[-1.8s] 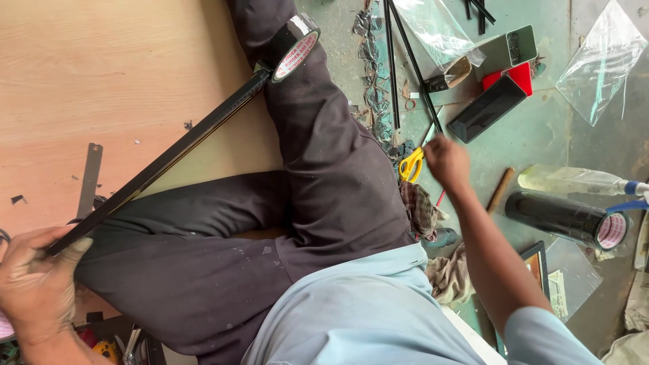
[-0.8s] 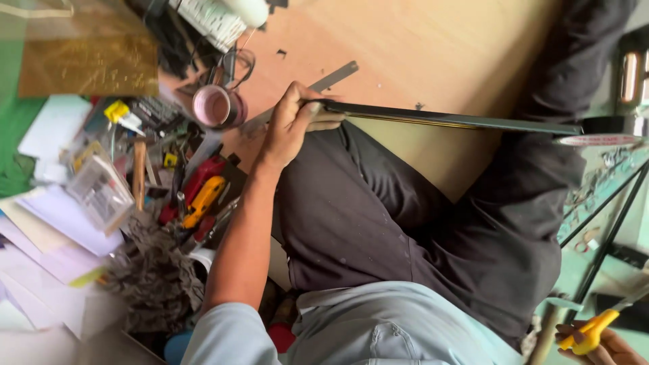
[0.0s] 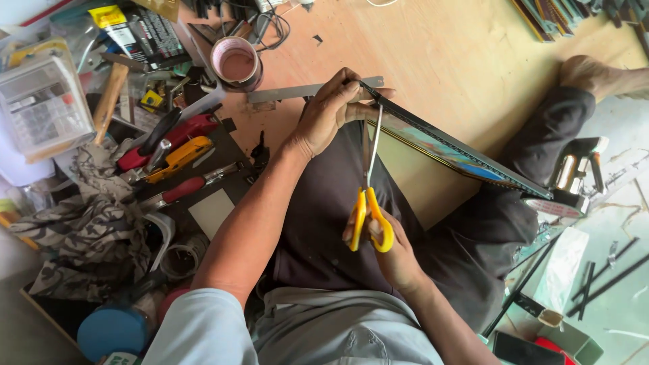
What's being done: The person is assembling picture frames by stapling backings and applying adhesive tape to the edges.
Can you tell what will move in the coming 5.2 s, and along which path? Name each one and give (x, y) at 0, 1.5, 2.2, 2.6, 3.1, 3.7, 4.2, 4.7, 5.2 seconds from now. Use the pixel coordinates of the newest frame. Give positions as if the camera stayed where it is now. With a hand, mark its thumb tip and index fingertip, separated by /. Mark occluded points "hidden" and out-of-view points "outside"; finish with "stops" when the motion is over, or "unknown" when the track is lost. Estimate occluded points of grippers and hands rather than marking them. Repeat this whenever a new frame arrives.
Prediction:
black-edged picture frame: (451, 150) (460, 147) (461, 147) (461, 149) (468, 150) (473, 156) (474, 156) (468, 149) (461, 151)
yellow-handled scissors: (368, 191) (366, 174) (356, 173) (366, 155) (356, 150) (579, 298) hidden hidden hidden
small black tape scrap: (355, 84) (355, 74) (352, 75) (352, 76) (345, 72) (380, 65) (381, 67) (358, 62) (359, 66)
left hand: (354, 78)/(361, 88) (374, 78)/(380, 92) (369, 77)/(371, 96) (367, 78)/(372, 95) (360, 71)/(383, 82) (371, 68)/(388, 67) (372, 75)/(391, 69) (368, 87)/(350, 50) (368, 92)/(349, 56)
right hand: (375, 221)/(353, 219) (366, 204)/(347, 202) (351, 202)/(333, 200) (364, 180)/(341, 181) (349, 176)/(341, 179) (542, 294)/(533, 294) (531, 307)/(529, 315) (391, 102)/(395, 87) (379, 104)/(381, 89)

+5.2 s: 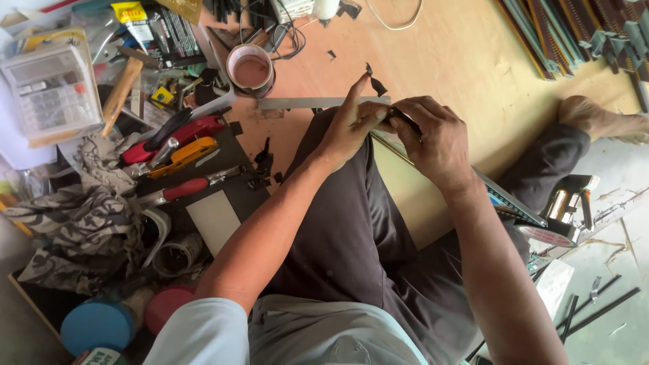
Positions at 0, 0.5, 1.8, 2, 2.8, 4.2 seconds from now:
black-edged picture frame: (469, 174) (457, 174) (485, 175) (507, 186) (501, 173) (489, 179)
left hand: (383, 109)/(367, 72) (379, 105)/(366, 72) (256, 140)/(247, 124) (282, 146)/(280, 108) (268, 123)/(261, 117) (435, 80)/(436, 73)
right hand: (394, 121)/(397, 107) (388, 124)/(393, 108) (404, 124)/(392, 109) (402, 129)/(419, 88) (393, 125)/(424, 53) (405, 130)/(461, 57)

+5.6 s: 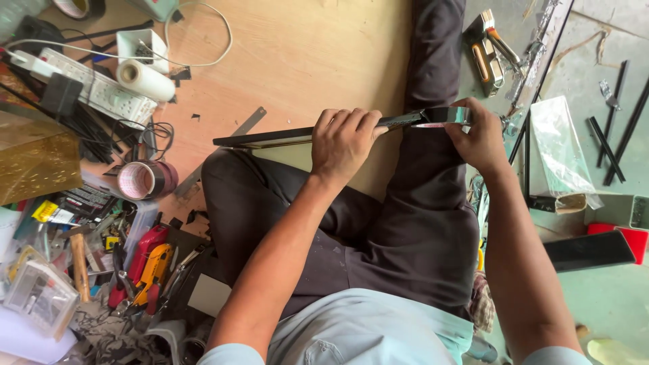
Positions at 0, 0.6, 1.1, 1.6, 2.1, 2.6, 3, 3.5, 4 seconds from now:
black-edged picture frame: (309, 135) (358, 126) (360, 133) (358, 131) (350, 130) (351, 132) (345, 138) stops
black tape roll: (441, 118) (418, 68) (307, 101) (292, 97) (294, 98) (301, 104) (296, 106) (425, 128) (416, 124)
left hand: (386, 130)/(377, 112) (334, 118)/(324, 110) (300, 113)/(278, 104) (296, 103)/(274, 94) (292, 104)/(270, 96) (297, 108)/(274, 103) (296, 111)/(275, 107) (252, 138)/(288, 114) (261, 123)/(289, 115)
right hand: (447, 124)/(453, 110) (418, 84)/(426, 83) (331, 116)/(345, 91) (465, 131)/(493, 90) (366, 157)/(394, 112) (331, 171)/(328, 166) (287, 132)/(282, 78) (393, 140)/(389, 113) (387, 142)/(372, 128)

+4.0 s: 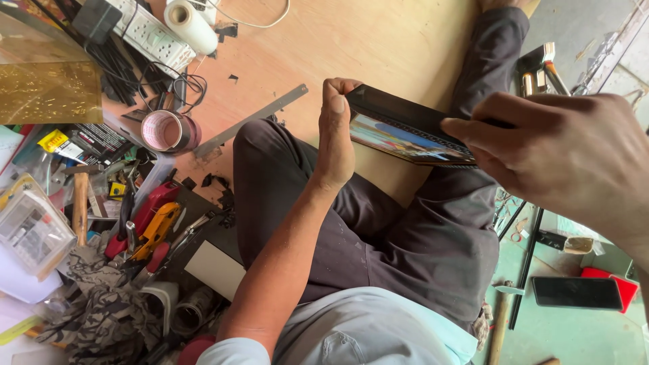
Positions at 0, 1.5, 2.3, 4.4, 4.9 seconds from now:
black-edged picture frame: (418, 132) (443, 134) (466, 133) hidden (464, 145)
black tape roll: (502, 137) (522, 139) (626, 177) (631, 190) (600, 194)
left hand: (336, 97)/(358, 94) (422, 130)/(425, 91) (435, 129)/(435, 98) unknown
right hand: (471, 150)/(456, 131) (489, 153)/(442, 119) (570, 176)/(587, 165) (534, 187)/(552, 179) (556, 181)/(558, 201)

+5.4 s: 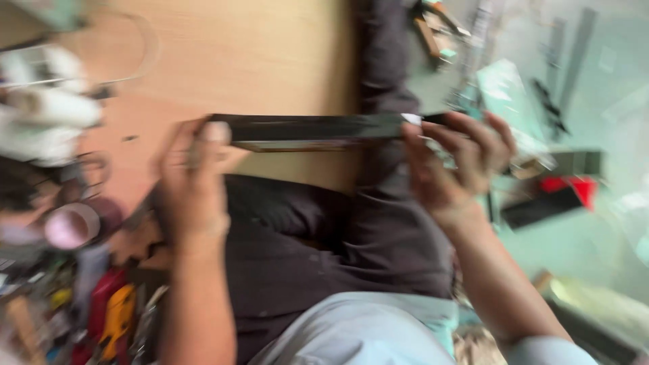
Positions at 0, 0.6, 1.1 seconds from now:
black-edged picture frame: (312, 132) (299, 149) (288, 147)
black tape roll: (446, 130) (428, 128) (440, 133)
left hand: (214, 127)/(217, 118) (207, 132)/(205, 139) (209, 128)/(216, 149)
right hand: (408, 133)/(409, 134) (361, 152)/(374, 133) (329, 154)/(330, 139)

